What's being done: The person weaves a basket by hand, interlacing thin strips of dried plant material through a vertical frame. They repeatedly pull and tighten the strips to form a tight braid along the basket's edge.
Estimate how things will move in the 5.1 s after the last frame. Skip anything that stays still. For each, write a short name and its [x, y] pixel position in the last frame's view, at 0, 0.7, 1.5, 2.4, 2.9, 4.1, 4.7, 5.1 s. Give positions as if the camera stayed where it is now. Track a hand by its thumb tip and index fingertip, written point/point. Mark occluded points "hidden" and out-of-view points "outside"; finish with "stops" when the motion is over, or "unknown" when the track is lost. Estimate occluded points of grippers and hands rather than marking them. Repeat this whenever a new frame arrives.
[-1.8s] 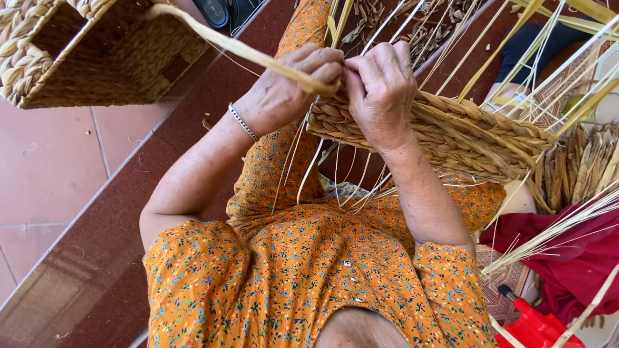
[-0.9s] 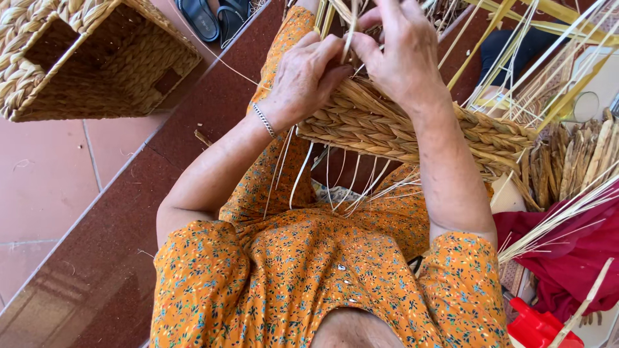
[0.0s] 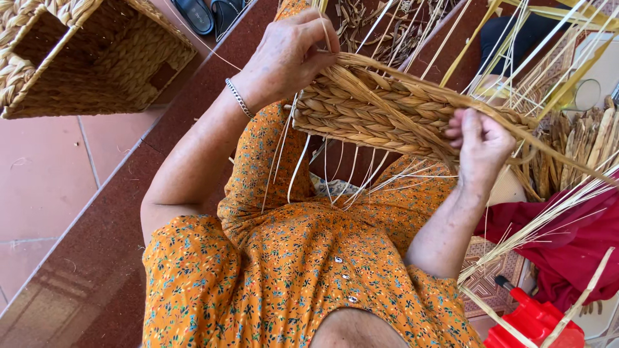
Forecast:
partly woven basket on a frame: [406, 114] [428, 116] [401, 111] [416, 114] [399, 111] [409, 112] [395, 112] [392, 108]
left hand: [333, 58]/[329, 51] [330, 45]/[326, 25] [332, 83]/[335, 61] [352, 44]/[344, 35] [349, 38]/[350, 40] [353, 87]/[358, 74] [365, 37]/[361, 23] [368, 43]/[358, 45]
right hand: [469, 109]/[464, 109] [352, 63]/[374, 67] [407, 44]/[419, 42] [366, 66]/[386, 65] [386, 88]/[398, 82] [372, 58]/[397, 49] [383, 102]/[404, 82] [390, 107]/[406, 100]

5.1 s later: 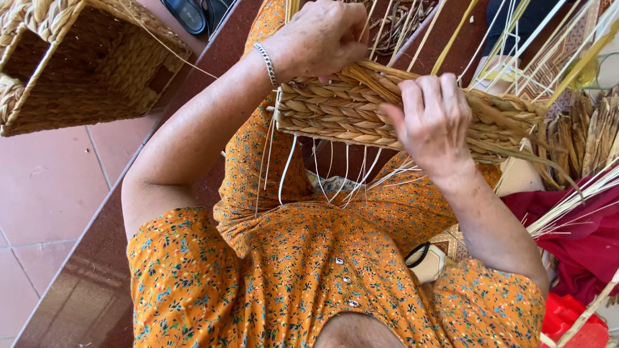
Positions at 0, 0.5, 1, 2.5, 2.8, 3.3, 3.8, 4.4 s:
partly woven basket on a frame: [392, 108] [404, 111] [411, 105] [406, 113] [398, 113] [403, 107] [400, 106] [389, 109]
left hand: [366, 43]/[357, 46] [362, 47]/[360, 13] [365, 50]/[366, 49] [370, 58]/[364, 48] [367, 48]/[378, 10] [374, 62]/[390, 50] [390, 70]/[382, 55] [378, 50]/[371, 41]
right hand: [390, 107]/[407, 100] [413, 97]/[419, 95] [392, 122]/[399, 110] [384, 65]/[408, 67] [391, 85]/[417, 74] [429, 87]/[435, 79] [447, 65]/[448, 61] [398, 74]/[415, 72]

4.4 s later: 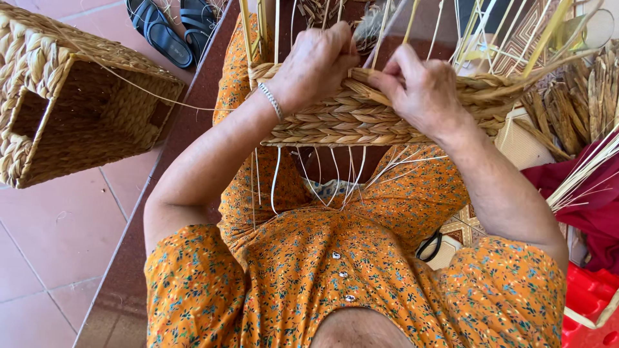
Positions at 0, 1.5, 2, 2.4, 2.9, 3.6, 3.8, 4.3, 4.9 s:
partly woven basket on a frame: [372, 111] [413, 119] [386, 112] [380, 110] [381, 103] [384, 107] [381, 108] [377, 107] [375, 113]
left hand: [354, 57]/[345, 50] [404, 71]/[391, 69] [382, 57]/[376, 48] [376, 56]/[371, 40] [374, 62]/[393, 38] [382, 48]/[384, 34] [384, 57]/[389, 56] [285, 26]/outside [251, 7]/outside
right hand: [376, 76]/[392, 73] [488, 57]/[498, 63] [428, 73]/[432, 66] [398, 73]/[415, 74] [406, 109]/[419, 91] [409, 34]/[402, 26] [408, 35]/[395, 30] [453, 70]/[448, 64] [470, 63]/[453, 81]

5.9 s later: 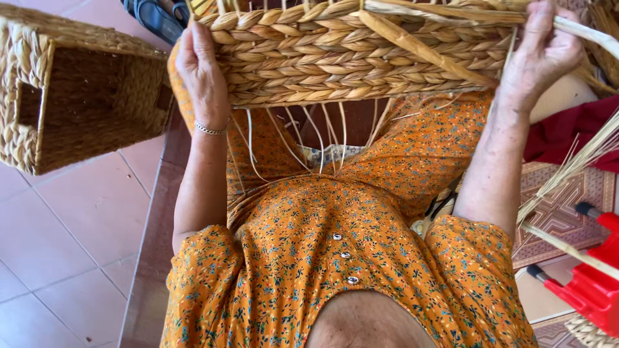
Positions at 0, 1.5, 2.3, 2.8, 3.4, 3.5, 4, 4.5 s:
partly woven basket on a frame: [358, 53] [359, 68] [352, 74] [343, 75] [340, 74] [344, 74] [343, 80] [350, 67]
left hand: [197, 25]/[213, 39] [385, 6]/[383, 0] [371, 34]/[385, 4] [390, 12]/outside outside outside [349, 17]/[345, 9] [349, 11]/[349, 2]
right hand: [547, 3]/[536, 10] [433, 37]/[450, 35] outside [455, 10]/[448, 12] [398, 41]/[421, 47] [401, 44]/[422, 51] [560, 11]/[559, 1] unknown

